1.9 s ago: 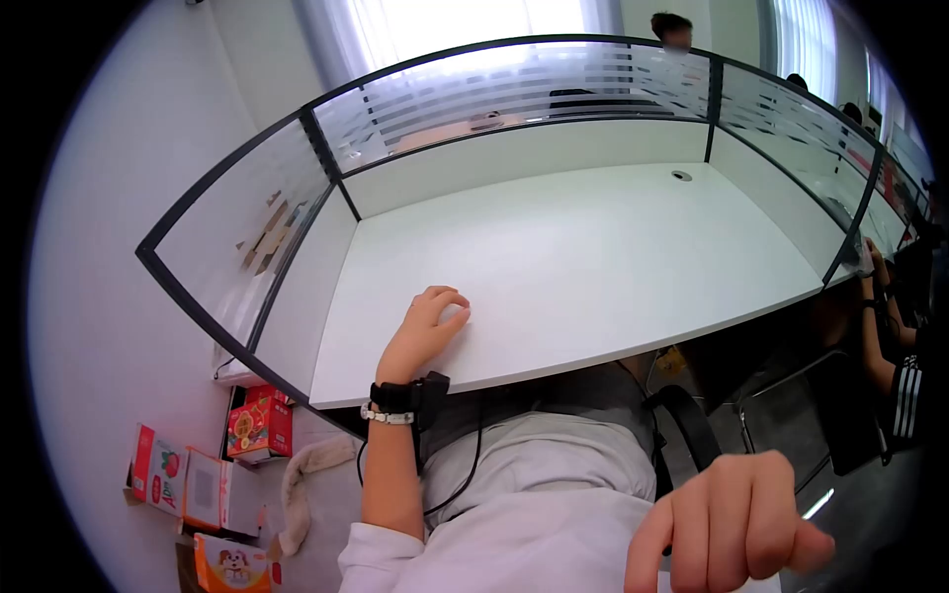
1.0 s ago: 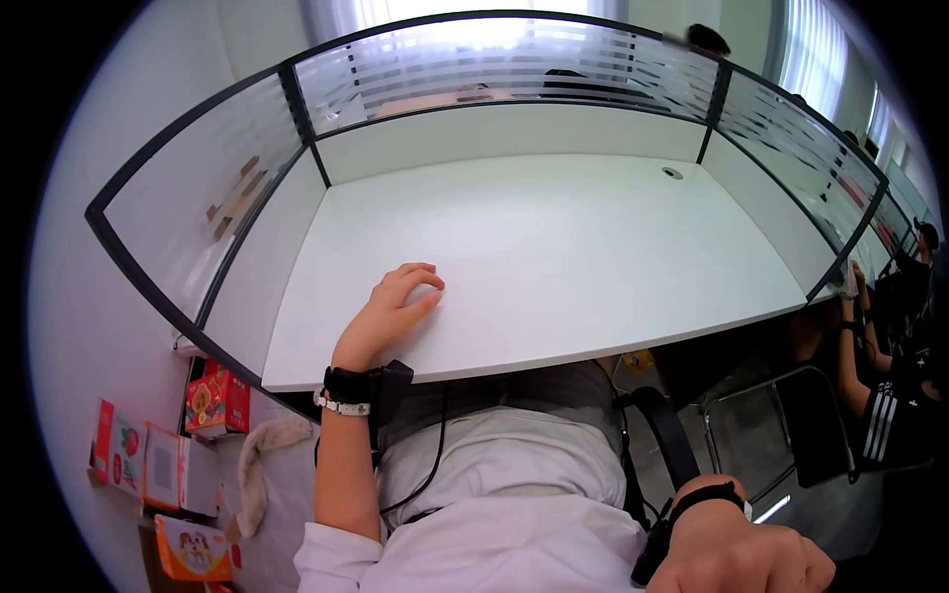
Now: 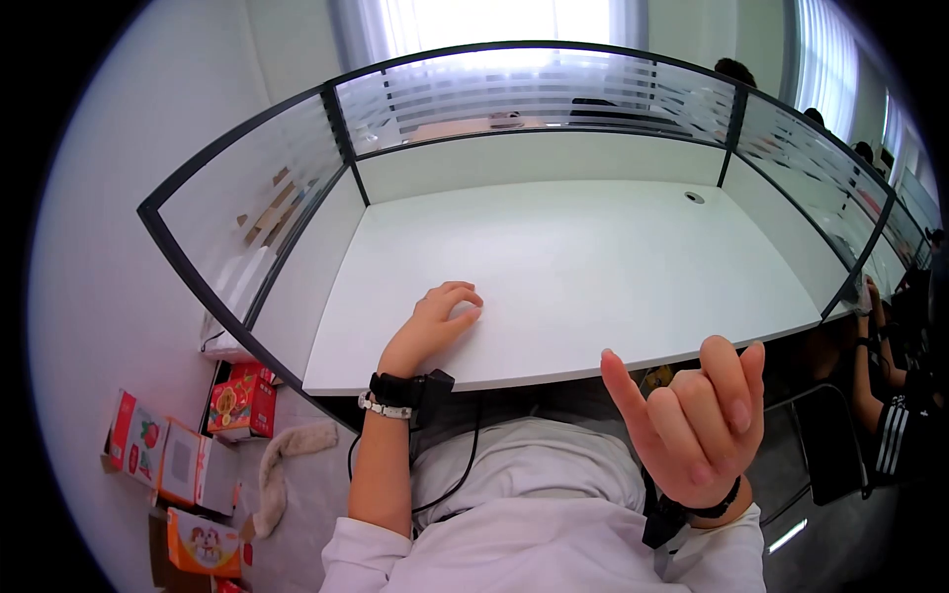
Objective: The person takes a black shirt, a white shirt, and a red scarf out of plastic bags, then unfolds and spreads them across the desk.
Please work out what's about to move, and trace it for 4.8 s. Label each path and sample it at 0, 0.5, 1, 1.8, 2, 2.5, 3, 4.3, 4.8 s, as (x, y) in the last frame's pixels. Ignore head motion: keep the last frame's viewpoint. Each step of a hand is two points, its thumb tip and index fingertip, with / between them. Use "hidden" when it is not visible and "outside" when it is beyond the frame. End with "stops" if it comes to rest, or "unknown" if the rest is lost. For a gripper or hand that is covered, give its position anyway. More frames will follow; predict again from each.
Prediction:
right hand: (744, 326)/(738, 406) (817, 244)/(826, 210) (818, 294)/(895, 250) (696, 550)/(698, 540) outside (830, 529)/(777, 569) (851, 501)/(796, 568) (750, 387)/(745, 475) (706, 346)/(707, 407)

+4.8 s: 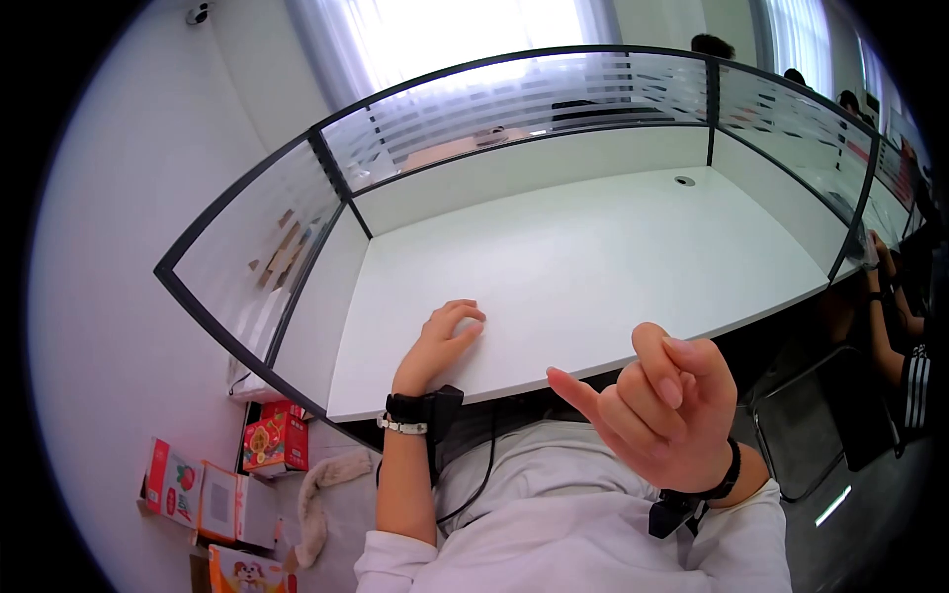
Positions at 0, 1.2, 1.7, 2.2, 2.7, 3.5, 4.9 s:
right hand: (668, 331)/(676, 391) (593, 584)/outside (555, 538)/outside (551, 520)/outside outside (851, 495)/(792, 547) (716, 360)/(708, 427)

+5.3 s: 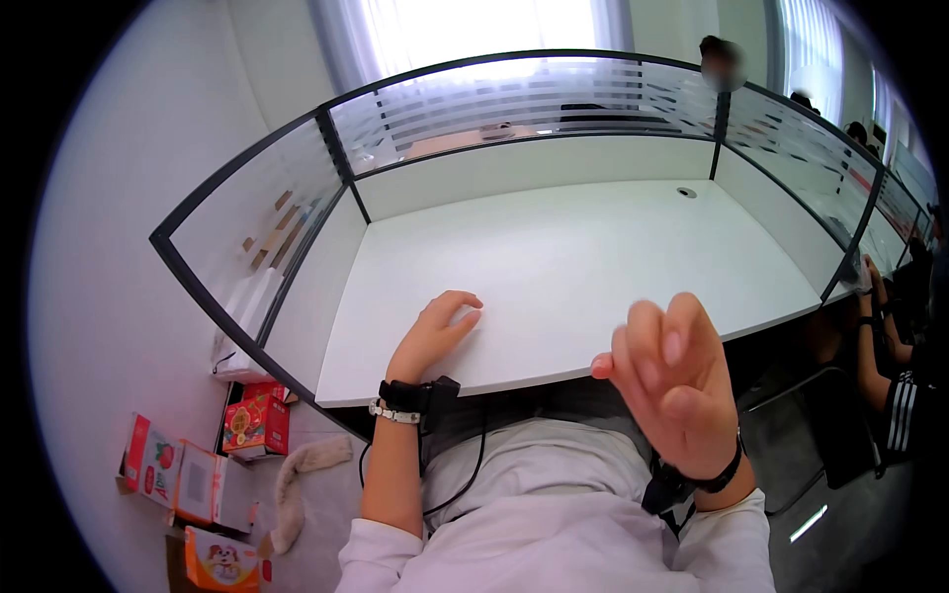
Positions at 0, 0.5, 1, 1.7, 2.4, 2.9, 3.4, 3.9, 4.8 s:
left hand: (475, 311)/(476, 304) outside outside outside outside outside (608, 537)/(560, 555) outside outside
right hand: (648, 396)/(674, 354) (695, 241)/(711, 239) (693, 246)/(710, 247) (692, 288)/(698, 297) (621, 541)/(632, 542) (579, 590)/outside (595, 523)/(588, 537) outside/(610, 532) (559, 566)/(574, 562)

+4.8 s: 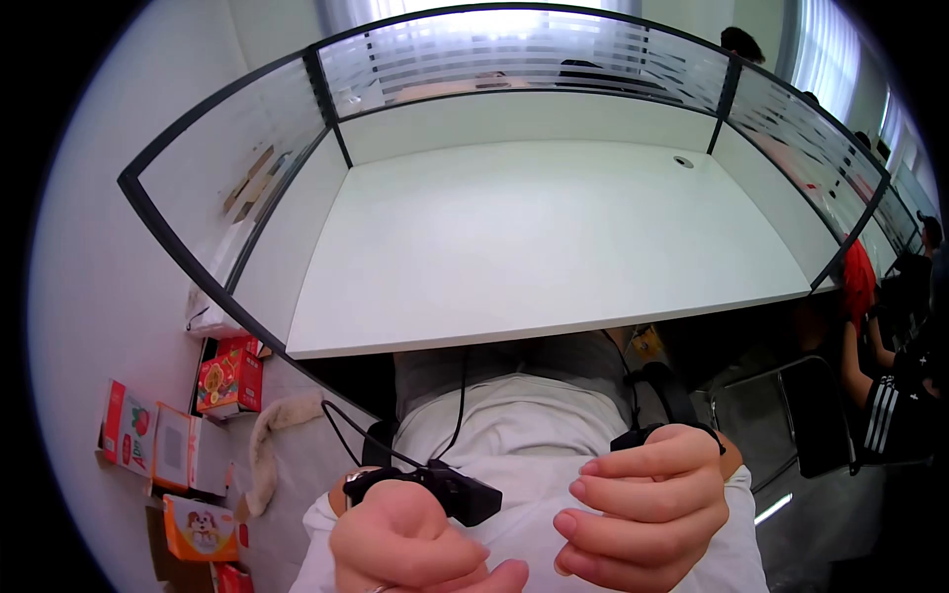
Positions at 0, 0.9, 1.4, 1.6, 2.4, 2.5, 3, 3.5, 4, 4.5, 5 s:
left hand: outside outside outside (485, 591)/(430, 528) (242, 196)/(254, 187) (267, 185)/(273, 181) (316, 217)/(325, 235) (340, 221)/(349, 228) (362, 217)/(364, 228) (382, 215)/(392, 233) (396, 221)/(394, 227)
right hand: (560, 547)/(581, 544) (510, 480)/(526, 471) (544, 465)/(561, 468) (543, 484)/(576, 470) (694, 178)/(691, 185) (696, 190)/(697, 198) (703, 214)/(699, 211) (698, 210)/(695, 209) (694, 209)/(690, 207) (697, 204)/(696, 208) (685, 202)/(680, 204)

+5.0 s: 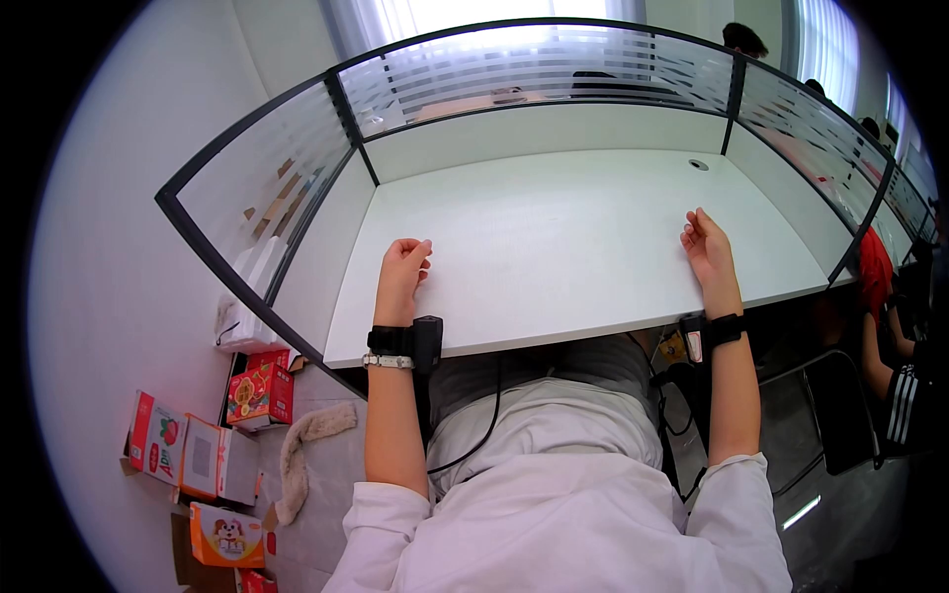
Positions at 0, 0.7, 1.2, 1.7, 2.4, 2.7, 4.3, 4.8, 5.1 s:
left hand: (427, 236)/(425, 242) (417, 226)/(426, 234) (393, 219)/(406, 251) (409, 231)/(413, 232) (411, 232)/(414, 232) (415, 234)/(416, 234) (426, 235)/(429, 239) (427, 235)/(429, 239) unknown

